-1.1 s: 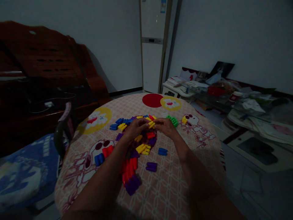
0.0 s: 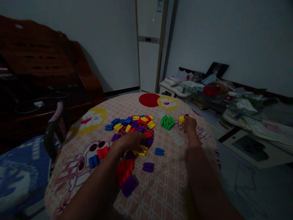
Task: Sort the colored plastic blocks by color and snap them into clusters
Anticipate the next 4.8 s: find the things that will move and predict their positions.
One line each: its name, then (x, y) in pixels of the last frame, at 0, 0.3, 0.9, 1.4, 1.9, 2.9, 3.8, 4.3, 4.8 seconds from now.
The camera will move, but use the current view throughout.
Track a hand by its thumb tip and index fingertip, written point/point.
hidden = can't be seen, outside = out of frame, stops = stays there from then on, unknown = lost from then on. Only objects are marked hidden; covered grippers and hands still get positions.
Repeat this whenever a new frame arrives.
yellow plastic block: (143, 147) (139, 144) (145, 124) (147, 123) (188, 112) hidden hidden hidden hidden
yellow plastic block: (152, 125) (152, 125) (152, 125) (152, 125) (152, 125) (152, 125) (176, 110) (189, 117) (187, 118)
left hand: (141, 151)/(142, 146) (144, 140)/(145, 139) (146, 124)/(145, 122) (151, 124)/(146, 124) (147, 123)/(145, 123) (150, 129)/(152, 128) (146, 123)/(149, 119) (146, 124)/(148, 122) (141, 121)/(143, 119)
right hand: (186, 119)/(182, 119) (185, 115)/(183, 113) (148, 128)/(144, 122) (147, 129)/(147, 128) (189, 113)/(187, 112) (181, 113)/(179, 113) (177, 112)/(176, 110) (190, 117)/(189, 116) (190, 118)/(187, 116)

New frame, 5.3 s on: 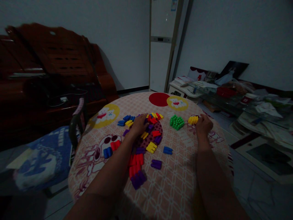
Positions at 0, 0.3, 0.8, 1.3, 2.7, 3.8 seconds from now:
yellow plastic block: (146, 115) (146, 115) (147, 115) (167, 123) (199, 119) hidden
yellow plastic block: (154, 115) (154, 115) (154, 115) (154, 115) (154, 114) (192, 117)
left hand: (147, 122)/(148, 116) (145, 119)/(145, 120) (147, 117)/(148, 113) (165, 125)/(168, 114) (154, 116)/(154, 113) (168, 117)/(166, 116)
right hand: (201, 118)/(199, 114) (200, 118)/(198, 114) (197, 116)/(194, 112) (168, 123)/(167, 122) (203, 120)/(200, 118) (192, 119)/(191, 117)

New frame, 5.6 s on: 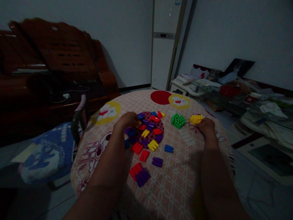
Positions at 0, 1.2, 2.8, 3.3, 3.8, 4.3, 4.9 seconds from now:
yellow plastic block: (132, 121) (132, 121) hidden (132, 119) (163, 118) (181, 114) (206, 119)
left hand: (136, 125)/(137, 124) (164, 115)/(162, 113) (137, 113)/(139, 110) (131, 123)/(132, 118) (164, 120)/(164, 118) (168, 121)/(169, 115) (165, 118)/(167, 116)
right hand: (196, 124)/(199, 123) (172, 114)/(171, 107) unknown

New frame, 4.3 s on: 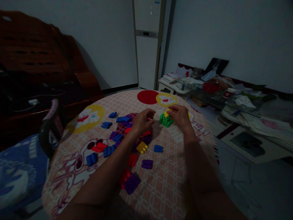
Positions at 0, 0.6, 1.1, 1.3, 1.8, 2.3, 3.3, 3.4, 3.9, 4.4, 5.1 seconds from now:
yellow plastic block: (167, 113) (191, 116) (190, 116) hidden hidden hidden hidden hidden hidden hidden hidden
yellow plastic block: (150, 115) (150, 115) (150, 115) (150, 115) hidden hidden (193, 118) hidden hidden hidden hidden
left hand: (155, 121)/(155, 115) (152, 119)/(154, 116) (141, 112)/(142, 110) (137, 112)/(138, 110) (151, 123)/(157, 117) (153, 117)/(154, 117) (153, 120)/(154, 118) (150, 119)/(152, 116) (147, 118)/(149, 116) (134, 138)/(135, 132) (140, 130)/(138, 129)
right hand: (167, 111)/(166, 109) (191, 116)/(192, 113) (191, 118)/(190, 114) (193, 118)/(192, 113) (175, 110)/(171, 106) (194, 108)/(193, 104) (196, 117)/(194, 117) (197, 118)/(195, 118) (194, 117)/(191, 120) unknown

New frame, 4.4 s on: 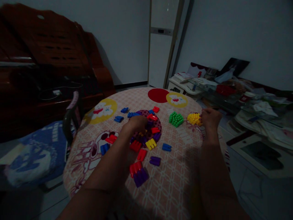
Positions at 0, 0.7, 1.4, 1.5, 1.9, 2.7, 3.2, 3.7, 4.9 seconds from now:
yellow plastic block: (142, 133) (147, 129) (171, 113) (183, 112) (202, 119) hidden hidden hidden hidden
wide yellow plastic block piece: (151, 144) (151, 144) (151, 144) (151, 144) (151, 144) (151, 144) (151, 144) (147, 146) (197, 117)
left hand: (143, 134)/(145, 128) (149, 127)/(148, 126) (165, 119)/(162, 116) (164, 118)/(162, 115) (164, 116)/(161, 115) (161, 114)/(159, 112) (158, 110)/(156, 108) (159, 111)/(156, 109) (164, 117)/(163, 115)

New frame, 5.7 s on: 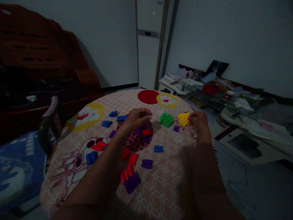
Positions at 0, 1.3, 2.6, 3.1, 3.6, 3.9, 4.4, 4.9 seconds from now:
purple plastic block: (176, 128) (170, 133) (200, 133) (198, 132) stops
purple plastic block: hidden hidden hidden (136, 126) (187, 130) (192, 130) (194, 132) (194, 133)
left hand: (152, 118)/(152, 116) (132, 132)/(134, 131) (139, 132)/(136, 126) (140, 131)/(137, 129) (191, 137)/(187, 135) (197, 136)/(194, 134) (196, 137)/(193, 129) unknown
right hand: (189, 119)/(187, 120) (170, 135)/(167, 130) (201, 134)/(200, 128) (197, 134)/(197, 128) (197, 134)/(195, 127) (199, 133)/(196, 127) (200, 133)/(197, 128) (200, 133)/(199, 129)

